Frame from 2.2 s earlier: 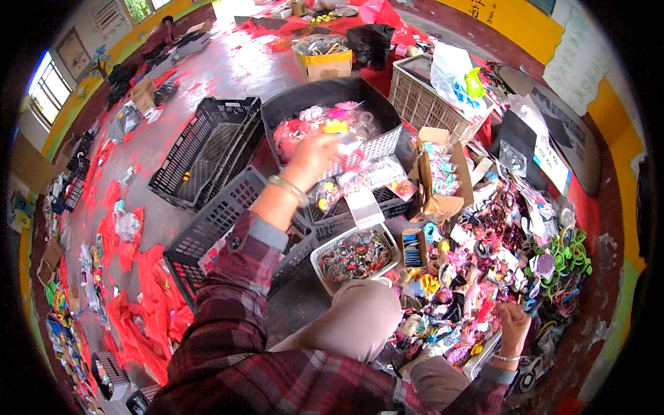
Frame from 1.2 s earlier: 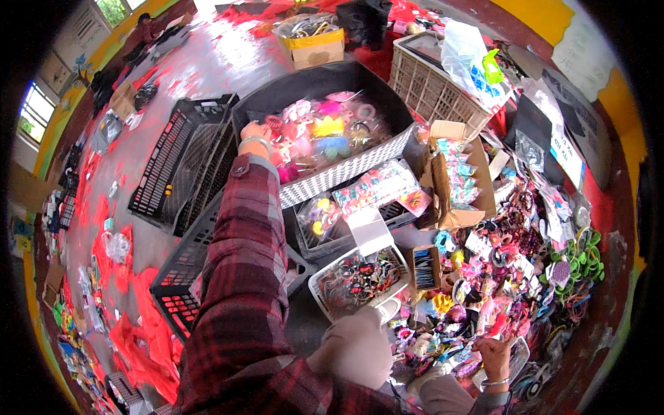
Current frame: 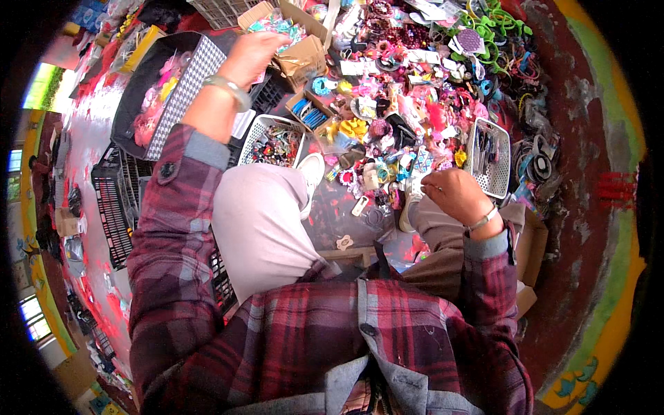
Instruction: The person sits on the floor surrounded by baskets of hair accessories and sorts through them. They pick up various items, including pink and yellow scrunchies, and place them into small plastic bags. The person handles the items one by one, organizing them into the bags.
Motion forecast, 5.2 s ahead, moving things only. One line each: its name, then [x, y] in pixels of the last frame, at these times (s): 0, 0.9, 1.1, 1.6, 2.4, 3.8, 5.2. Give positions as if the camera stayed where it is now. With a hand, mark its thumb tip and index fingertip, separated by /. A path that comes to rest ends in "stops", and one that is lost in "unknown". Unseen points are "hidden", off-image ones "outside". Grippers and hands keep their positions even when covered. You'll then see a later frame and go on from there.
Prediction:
small clear plastic bag: hidden hidden hidden [243, 119] [244, 120] [242, 115] [264, 127]
left hand: [280, 40]/[288, 42] [235, 163]/[240, 164] [244, 145]/[248, 147] [248, 131]/[251, 130] [241, 134]/[247, 136] [243, 125]/[248, 124] [257, 129]/[258, 130]
right hand: [427, 186]/[431, 188] [390, 198]/[392, 195] [386, 199]/[389, 195] [376, 202]/[380, 198] [375, 204]/[380, 198] stops

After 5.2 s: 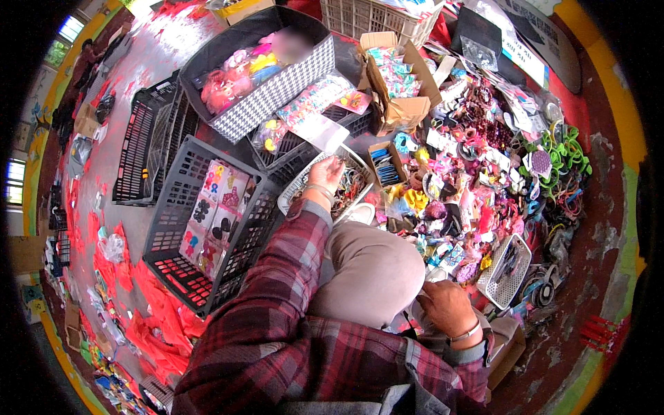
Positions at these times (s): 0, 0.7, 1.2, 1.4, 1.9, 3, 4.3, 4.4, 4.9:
small clear plastic bag: [337, 158] [428, 195] [517, 252] [525, 258] [516, 221] [492, 249] [508, 225] [510, 226] [502, 232]
left hand: [330, 156]/[330, 157] [398, 199]/[397, 201] [470, 270]/[452, 266] [488, 248]/[475, 248] [472, 176]/[466, 184] [490, 243]/[489, 246] [487, 228]/[507, 234] [488, 230]/[508, 237] [490, 244]/[495, 215]
right hand: [421, 296]/[426, 292] [472, 258]/[457, 243] [549, 251]/[538, 230] [551, 261]/[546, 246] [547, 264]/[548, 254] [496, 264]/[493, 258] [524, 249]/[518, 240] [522, 248]/[512, 238] [498, 250]/[504, 232]

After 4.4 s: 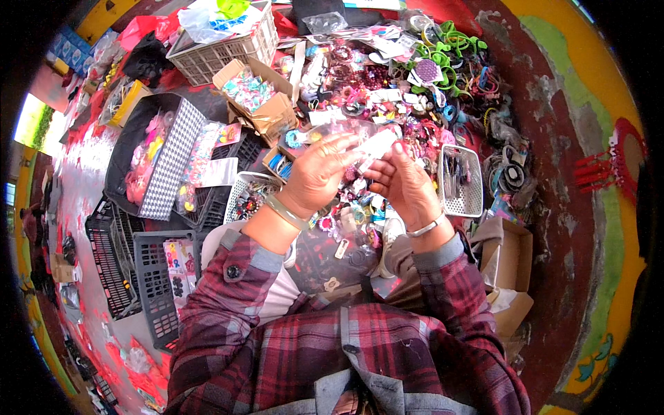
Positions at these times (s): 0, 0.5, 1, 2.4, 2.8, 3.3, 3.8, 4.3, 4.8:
small clear plastic bag: [358, 143] [366, 152] [357, 164] [367, 211] [369, 231] [366, 232] [366, 235] [354, 236] [343, 237]
yellow scrunchie: [326, 177] [326, 177] [326, 177] [326, 177] [326, 177] [326, 177] [326, 177] [326, 177] [310, 186]
left hand: [340, 160]/[360, 153] [363, 170]/[359, 144] [350, 174]/[360, 164] [356, 221]/[356, 216] [363, 239]/[369, 239] [354, 227]/[362, 221] [356, 233]/[362, 232] [351, 272]/[348, 272] [348, 267]/[346, 267]
right hand: [393, 151]/[381, 151] [375, 169]/[368, 152] [377, 179]/[361, 167] [389, 208]/[376, 192] [383, 225]/[367, 211] [378, 224]/[383, 226] [379, 231]/[377, 230] [351, 190]/[350, 182] [337, 194]/[332, 188]

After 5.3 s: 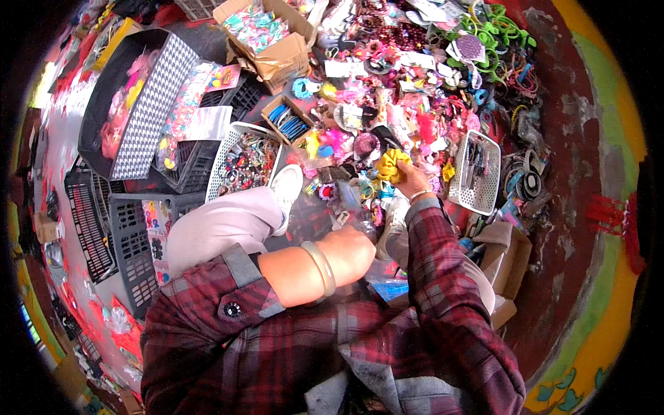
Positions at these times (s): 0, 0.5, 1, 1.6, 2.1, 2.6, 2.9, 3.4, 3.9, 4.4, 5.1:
small clear plastic bag: [368, 237] [375, 229] [393, 165] [404, 158] [381, 83] [348, 74] [344, 70] [367, 74] [380, 119] [400, 144] [397, 178]
yellow scrunchie: [391, 165] [428, 130] [495, 156] [452, 157] [470, 156] [405, 147] [390, 141] [423, 155] [430, 172] [411, 166] [416, 186]
left hand: [358, 260]/[353, 259] [356, 233]/[353, 230] [370, 157]/[365, 158] [389, 144]/[378, 150] [359, 81]/[371, 81] [347, 81]/[368, 92] [344, 82]/[371, 93] [360, 84]/[371, 84] [406, 149]/[396, 147] [395, 151]/[389, 155] [389, 183]/[385, 182]
right hand: [398, 159]/[392, 155] [438, 134]/[429, 117] [519, 157]/[498, 140] [470, 166]/[468, 164] [500, 142]/[480, 124] [465, 128]/[416, 118] [391, 169]/[408, 110] [430, 154]/[412, 128] [440, 170]/[438, 154] [417, 178]/[409, 173] [408, 188]/[412, 162]

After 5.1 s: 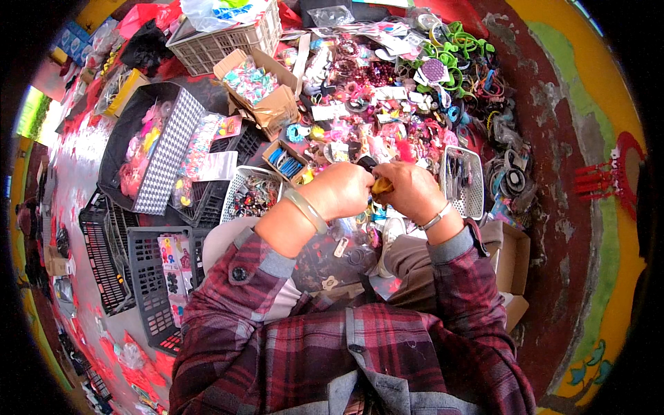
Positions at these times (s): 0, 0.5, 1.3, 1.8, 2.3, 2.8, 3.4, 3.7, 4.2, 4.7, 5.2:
small clear plastic bag: [370, 185] [363, 157] [374, 162] [376, 167] [375, 155] [377, 139] [380, 132] [381, 131] [385, 128] [378, 131] [377, 135]
yellow scrunchie: [382, 185] [383, 170] [389, 163] [392, 173] [388, 168] [406, 156] [381, 169] [387, 156] [386, 151] [379, 154] [375, 161]
left hand: [364, 189]/[362, 191] [365, 161]/[357, 145] [369, 173]/[362, 173] [375, 184]/[368, 183] [377, 178]/[369, 182] [375, 139]/[378, 145] [366, 135]/[388, 136] [370, 138]/[392, 139] [380, 150]/[386, 140] [368, 148]/[373, 151] [377, 160]/[380, 127]
right hand: [380, 191]/[379, 170] [379, 178]/[386, 167] [387, 163]/[398, 158] [378, 189]/[378, 178] [384, 177]/[387, 144] [412, 142]/[401, 138] [382, 159]/[396, 132] [390, 150]/[392, 133] [394, 145]/[401, 132] [394, 152]/[397, 148] [394, 152]/[399, 154]

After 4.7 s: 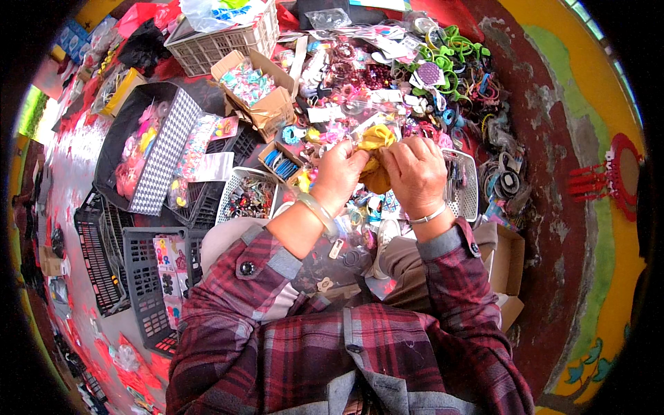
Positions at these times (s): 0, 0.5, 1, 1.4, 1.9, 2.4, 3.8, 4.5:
small clear plastic bag: [376, 133] [375, 136] [379, 134] [383, 123] [380, 134] [381, 141] [376, 154] [379, 160]
yellow scrunchie: [376, 156] [372, 162] [376, 158] [372, 151] [376, 150] [384, 143] [377, 158] [381, 168]
left hand: [365, 149]/[369, 152] [374, 161]/[377, 128] [376, 156]/[380, 139] [366, 147]/[370, 141] [374, 148]/[379, 149] [363, 143]/[371, 138] [363, 155]/[358, 163] [374, 168]/[369, 170]
right hand: [391, 153]/[394, 150] [391, 154]/[395, 156] [386, 161]/[391, 164] [371, 171]/[378, 175] [379, 164]/[386, 170] [402, 143]/[391, 150] [386, 157]/[387, 145] [388, 170]/[394, 147]

